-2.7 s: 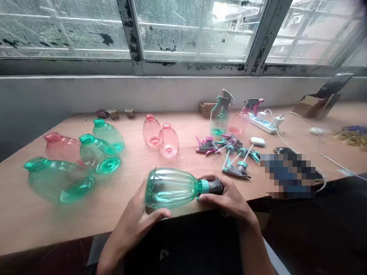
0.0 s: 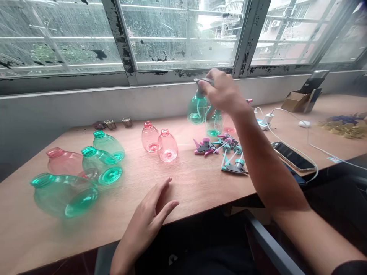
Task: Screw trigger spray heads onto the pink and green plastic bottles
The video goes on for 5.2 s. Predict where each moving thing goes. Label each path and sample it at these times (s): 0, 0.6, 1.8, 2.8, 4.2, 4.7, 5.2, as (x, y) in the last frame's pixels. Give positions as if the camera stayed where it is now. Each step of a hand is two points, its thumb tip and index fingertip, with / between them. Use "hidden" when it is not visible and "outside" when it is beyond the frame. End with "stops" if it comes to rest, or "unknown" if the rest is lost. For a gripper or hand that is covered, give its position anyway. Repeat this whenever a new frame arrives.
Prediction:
green spray bottle with trigger head: (198, 107) (197, 123) stops
pink plastic bottle: (167, 146) (167, 146) (167, 146) (145, 185) (143, 201) (147, 202) (161, 201)
pink and grey trigger spray head: (204, 147) (204, 147) (204, 147) (186, 179) (183, 181) (246, 166) (225, 168)
left hand: (173, 200)/(170, 179) (175, 201)/(174, 185) (179, 146)/(168, 129) (157, 194)/(134, 181) (117, 218)/(123, 194) (125, 218)/(127, 194) (145, 210)/(142, 189)
right hand: (200, 84)/(203, 88) (198, 106)/(199, 105) (200, 158)/(206, 145) (188, 183)/(188, 174) (180, 189)/(185, 171) (259, 165)/(230, 171) (237, 161)/(209, 168)

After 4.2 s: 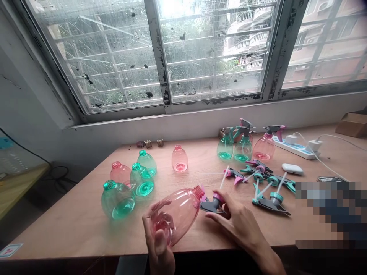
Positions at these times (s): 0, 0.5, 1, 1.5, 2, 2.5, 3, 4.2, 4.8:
pink plastic bottle: (177, 215) (180, 216) (192, 218) (190, 218) (196, 219) (202, 215) (198, 208) (201, 207) (200, 204)
pink and grey trigger spray head: (213, 203) (282, 200) (256, 198) (263, 197) (236, 200) (246, 206) (239, 200) (244, 206) (244, 205)
left hand: (157, 225)/(160, 205) (162, 226)/(162, 206) (178, 224)/(174, 204) (178, 223)/(173, 204) (184, 228)/(177, 199) (183, 220)/(175, 191) (196, 218)/(174, 187) (200, 223)/(181, 189) (199, 220)/(182, 189)
right hand: (207, 212)/(212, 193) (305, 203)/(265, 203) (274, 193)/(239, 195) (279, 193)/(244, 196) (223, 208)/(225, 225) (224, 219)/(224, 213) (218, 206)/(218, 203) (225, 207)/(227, 208) (225, 206)/(226, 206)

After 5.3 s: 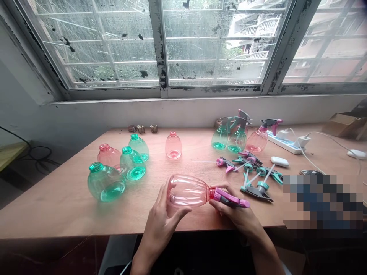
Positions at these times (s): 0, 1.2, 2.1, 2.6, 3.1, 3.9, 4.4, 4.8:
pink and grey trigger spray head: (229, 199) (234, 194) (234, 196) (237, 192) (238, 193) (237, 194) (233, 200) (235, 198)
left hand: (187, 204)/(173, 177) (182, 199)/(174, 178) (185, 202)/(172, 177) (188, 205)/(174, 176) (188, 205)/(175, 176) (188, 204)/(177, 177) (182, 200)/(172, 177) (185, 201)/(173, 177)
right hand: (209, 200)/(212, 193) (213, 197)/(213, 192) (213, 197)/(213, 192) (216, 193)/(215, 185) (217, 194)/(215, 184) (215, 195)/(215, 188) (211, 201)/(211, 192) (213, 198)/(213, 191)

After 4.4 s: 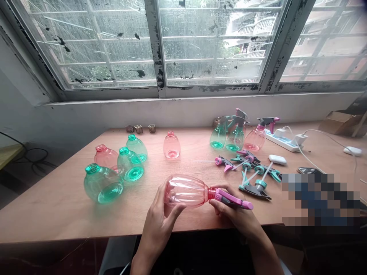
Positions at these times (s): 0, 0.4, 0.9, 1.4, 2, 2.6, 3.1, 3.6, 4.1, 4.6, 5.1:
left hand: (181, 200)/(170, 177) (183, 202)/(171, 177) (185, 203)/(174, 177) stops
right hand: (210, 201)/(210, 192) (212, 197)/(211, 190) (213, 195)/(213, 191) stops

